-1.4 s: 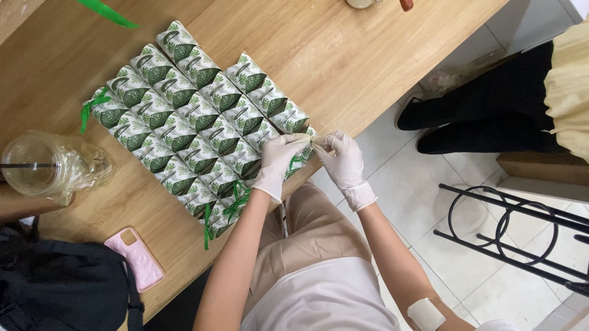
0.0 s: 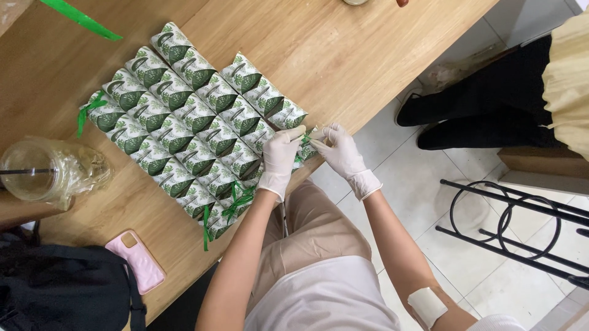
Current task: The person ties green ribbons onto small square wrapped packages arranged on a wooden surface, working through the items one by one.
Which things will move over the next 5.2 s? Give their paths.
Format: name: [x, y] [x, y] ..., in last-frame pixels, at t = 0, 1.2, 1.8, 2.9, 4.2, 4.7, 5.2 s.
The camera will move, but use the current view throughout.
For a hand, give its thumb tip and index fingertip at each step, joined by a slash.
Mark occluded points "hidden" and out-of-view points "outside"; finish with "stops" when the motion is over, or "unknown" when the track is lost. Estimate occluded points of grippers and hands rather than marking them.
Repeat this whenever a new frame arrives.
leaf-patterned gift box with green bow: [305, 149] [307, 149] [305, 146] [300, 131] hidden outside outside
left hand: [300, 138]/[303, 127] [305, 142]/[308, 129] [297, 143]/[299, 137] [244, 236]/[244, 226] unknown
right hand: [312, 143]/[314, 138] [315, 140]/[322, 136] [327, 150]/[335, 147] [315, 121]/[309, 108] outside [266, 115]/[263, 98] [266, 145]/[261, 135]

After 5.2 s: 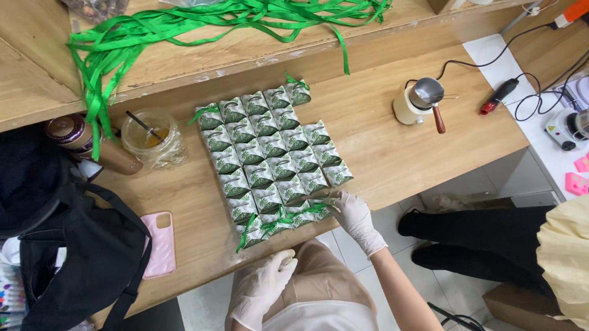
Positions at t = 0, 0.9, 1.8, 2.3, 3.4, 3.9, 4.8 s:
leaf-patterned gift box with green bow: [321, 206] [309, 109] stops
left hand: [292, 263]/[288, 254] [271, 242]/[278, 235] [266, 250]/[273, 242] [294, 249]/[301, 246] [301, 245]/[305, 241] [280, 256]/[286, 250] [271, 248]/[276, 243]
right hand: [328, 210]/[327, 201] [315, 106]/[316, 101] [330, 108]/[334, 94] [319, 226]/[323, 203] [350, 170]/[342, 163] [340, 172]/[337, 163] [328, 141]/[319, 130]

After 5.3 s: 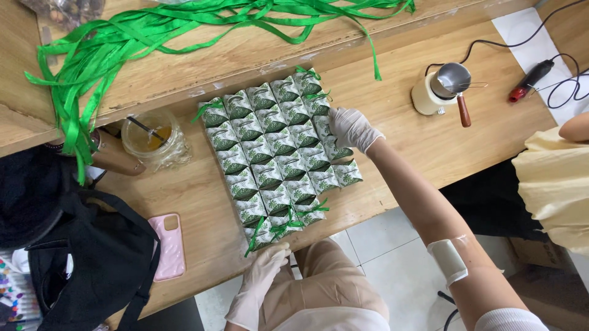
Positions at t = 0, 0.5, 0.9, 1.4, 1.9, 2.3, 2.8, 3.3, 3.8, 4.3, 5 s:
leaf-patterned gift box with green bow: [309, 211] [309, 211] [309, 211] [309, 211] [309, 211] [309, 211] [318, 208] [341, 114] [333, 115] [330, 120] [330, 120]
leaf-patterned gift box with green bow: [284, 222] [284, 222] [284, 222] [284, 222] [284, 222] [284, 222] [292, 216] [309, 228] [317, 222] [354, 143] [347, 148]
leaf-patterned gift box: [338, 148] [374, 175] [346, 208] [339, 202] [336, 197] [334, 200] [336, 199] stops
leaf-patterned gift box: [327, 126] [400, 158] [366, 198] [362, 197] [361, 193] stops
left hand: [280, 252]/[286, 246] [287, 254]/[293, 246] [355, 237]/[363, 237] [344, 217]/[348, 215] [341, 216]/[345, 213] [338, 237]/[341, 234] [292, 222]/[293, 220] [305, 233]/[306, 227] [318, 228]/[317, 217] [357, 135]/[355, 135] [348, 138]/[348, 141]
right hand: [337, 140]/[334, 118] [387, 177]/[394, 167] [362, 203]/[371, 196] [366, 207]/[367, 188] [365, 201]/[371, 187] [334, 218]/[328, 205] [331, 217]/[330, 209] [354, 117]/[353, 110] [340, 113]/[339, 105] [401, 125]/[404, 119] [390, 168]/[389, 161]

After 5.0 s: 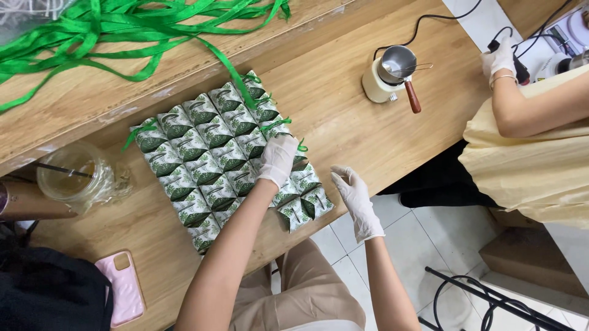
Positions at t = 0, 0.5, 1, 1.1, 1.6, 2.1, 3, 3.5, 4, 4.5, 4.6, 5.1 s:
leaf-patterned gift box with green bow: [293, 154] [281, 149] stops
leaf-patterned gift box with green bow: [213, 246] [213, 246] [213, 246] [214, 242] [211, 246] [204, 257] [306, 164] [293, 165] [291, 174] stops
leaf-patterned gift box: [306, 178] [296, 173] [307, 177] [295, 193] [243, 237] [232, 239] [229, 232] [234, 233] [234, 233] [234, 233] [234, 233] [222, 241]
leaf-patterned gift box: [294, 214] [294, 214] [294, 214] [294, 214] [294, 214] [294, 214] [294, 214] [294, 214] [290, 206] [285, 218] [276, 219] [255, 226]
leaf-patterned gift box: [317, 202] [317, 202] [317, 202] [317, 202] [317, 202] [317, 202] [317, 202] [317, 202] [310, 195] [313, 201] [306, 205] [282, 208]
left hand: [289, 145]/[289, 148] [207, 229]/[200, 215] [193, 284]/[160, 262] [196, 280]/[170, 258] [192, 270]/[186, 266] [183, 285]/[179, 279] [256, 252]/[255, 245] [261, 262]/[262, 255] [288, 212]/[295, 204] [278, 225]/[280, 224] [269, 226]/[271, 225] [255, 237]/[237, 212]
right hand: [332, 175]/[332, 167] [298, 177]/[296, 171] [301, 198]/[299, 188] [288, 217]/[286, 206] [232, 247]/[233, 243] [221, 260]/[214, 241] [312, 163]/[312, 157] [300, 162]/[301, 156] [306, 189]/[317, 176] [318, 208]/[314, 196] [312, 211]/[306, 202] [285, 214]/[290, 199]

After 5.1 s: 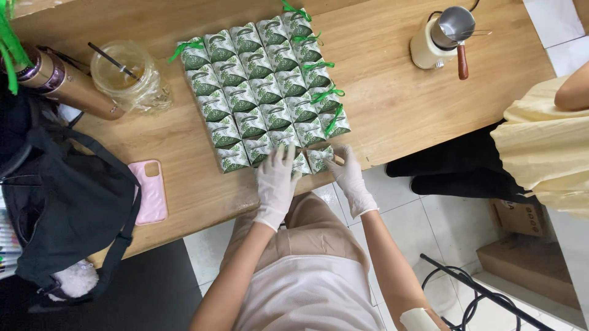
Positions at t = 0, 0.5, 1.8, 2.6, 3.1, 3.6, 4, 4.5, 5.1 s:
green satin ribbon: hidden hidden hidden outside outside [530, 14] [315, 229] [284, 179] [275, 178]
left hand: [299, 173]/[288, 145] [282, 189]/[239, 169] [264, 196]/[233, 181] [242, 102]/[193, 38] outside outside [241, 224]/[218, 185] [245, 203]/[244, 193] [261, 179]/[261, 168]
right hand: [325, 161]/[332, 148] [321, 165]/[332, 147] [347, 122]/[357, 106] outside outside outside [315, 219]/[305, 217] [292, 187]/[291, 188] [276, 189]/[280, 188]

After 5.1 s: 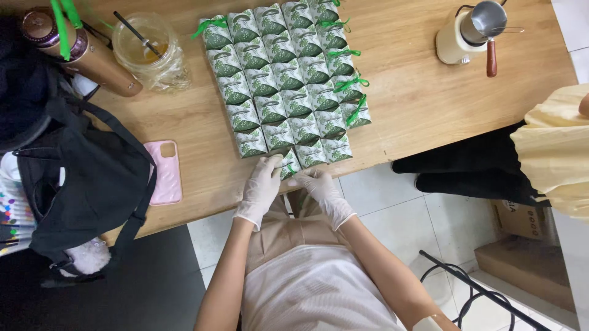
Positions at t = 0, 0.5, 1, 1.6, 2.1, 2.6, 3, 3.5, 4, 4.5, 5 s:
leaf-patterned gift box: [287, 165] [288, 168] [291, 172] [292, 173] [292, 173] [293, 181] [293, 181] [293, 181] [293, 181] [296, 181] [298, 181]
green satin ribbon: [292, 169] [292, 172] [293, 174] [299, 175] [294, 177] [296, 177] [295, 180] [295, 180] [304, 164] [299, 168] [296, 175]
left hand: [279, 170]/[280, 158] [279, 171]/[279, 159] [286, 179]/[287, 161] [286, 181]/[288, 170] [286, 179]/[282, 177] [235, 177]/[256, 167] [254, 162]/[263, 163] [274, 164]/[272, 160] [287, 170]/[297, 163] [301, 180]/[300, 172] [304, 184]/[305, 175]
right hand: [292, 180]/[296, 179] [297, 179]/[296, 176] [299, 176]/[297, 172] [300, 179]/[301, 174] [301, 181]/[301, 177] [349, 188]/[351, 185] [339, 167]/[328, 167] [313, 173]/[310, 157] [313, 174]/[307, 166] [306, 182]/[304, 170] [304, 166]/[299, 163]

